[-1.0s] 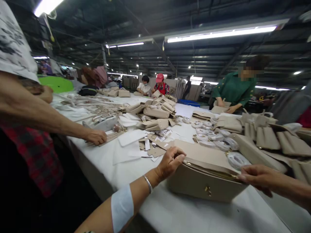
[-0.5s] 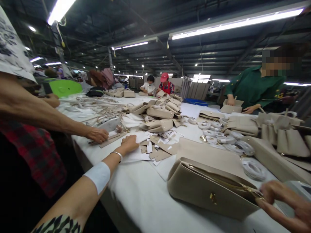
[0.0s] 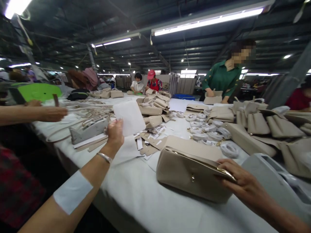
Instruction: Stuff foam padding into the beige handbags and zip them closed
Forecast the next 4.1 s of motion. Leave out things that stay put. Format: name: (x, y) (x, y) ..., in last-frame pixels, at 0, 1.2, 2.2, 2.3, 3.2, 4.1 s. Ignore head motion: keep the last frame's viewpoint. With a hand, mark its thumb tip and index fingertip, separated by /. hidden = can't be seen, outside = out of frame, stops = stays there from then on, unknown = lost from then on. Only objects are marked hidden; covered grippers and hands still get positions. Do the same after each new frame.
beige handbag with gold clasp: (193, 170) (217, 219) stops
white foam padding sheet: hidden (296, 199) (274, 220) (271, 213) (245, 198) outside
right hand: (221, 178)/(220, 177) (249, 165)/(236, 155) (240, 194)/(234, 186) (239, 191)/(233, 181) (235, 196)/(235, 175) (258, 203)/(255, 179)

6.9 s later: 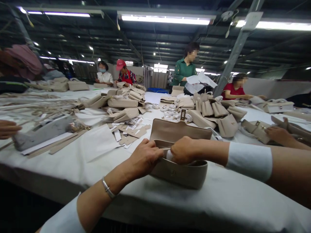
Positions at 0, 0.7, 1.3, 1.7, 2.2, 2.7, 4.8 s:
white foam padding sheet: (169, 157) (176, 157) (169, 159) (167, 153) hidden hidden hidden
left hand: (161, 158)/(160, 159) (161, 160)/(163, 159) (158, 164)/(166, 153) (154, 162)/(161, 146) (156, 161)/(161, 142) (158, 161)/(163, 140) (153, 154)/(159, 148)

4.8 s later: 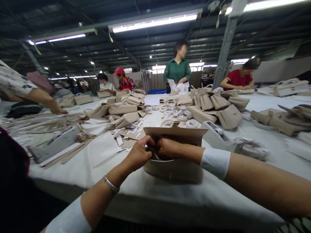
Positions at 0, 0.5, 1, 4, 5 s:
left hand: (149, 153)/(154, 147) (155, 152)/(158, 152) (174, 152)/(175, 151) (180, 152)/(181, 153) (173, 153)/(170, 151)

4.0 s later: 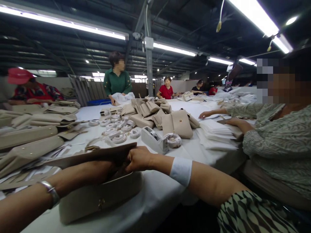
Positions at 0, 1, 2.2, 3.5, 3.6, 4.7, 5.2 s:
white foam padding sheet: hidden (108, 169) (100, 174) hidden hidden hidden hidden
left hand: (111, 172)/(114, 172) (100, 178)/(97, 177) (98, 167)/(97, 167) (117, 167)/(119, 167) (117, 168)/(120, 166) (97, 177)/(101, 175) (99, 180)/(102, 177)
right hand: (124, 174)/(128, 168) (121, 169)/(126, 168) (119, 172)/(123, 173) (119, 173)/(122, 171) (118, 173)/(122, 172) (119, 176)/(125, 175) (118, 175)/(121, 172)

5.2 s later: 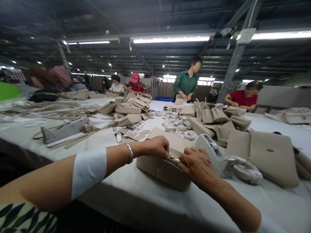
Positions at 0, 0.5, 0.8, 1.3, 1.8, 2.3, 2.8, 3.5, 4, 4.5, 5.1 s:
left hand: (166, 157)/(167, 156) (161, 155)/(164, 151) (160, 156)/(162, 154) (163, 151)/(161, 154) (173, 166)/(171, 154) (169, 157)/(169, 155) (171, 157)/(168, 158) (165, 158)/(160, 160) (159, 162)/(163, 153) (158, 158)/(162, 153) (159, 149)/(162, 152)
right hand: (178, 163)/(181, 162) (178, 160)/(178, 160) (178, 161)/(178, 160) (177, 160)/(178, 162) (175, 158)/(177, 162) (178, 164)/(178, 161) (174, 162)/(180, 166) (175, 167)/(182, 171) (171, 161)/(167, 154) (171, 156)/(172, 157) (175, 155)/(173, 157)

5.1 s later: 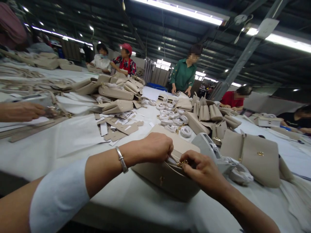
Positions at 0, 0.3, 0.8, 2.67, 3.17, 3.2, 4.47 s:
beige handbag with gold clasp: (168, 171) (167, 174) (169, 175) (168, 174) (169, 175) stops
left hand: (164, 156)/(166, 159) (164, 161)/(167, 163) (173, 166)/(170, 163) unknown
right hand: (185, 166)/(182, 167) (179, 163)/(178, 163) (182, 164)/(180, 163) (184, 172)/(185, 172) (183, 169)/(187, 172) (183, 169)/(187, 172) (181, 172)/(187, 174)

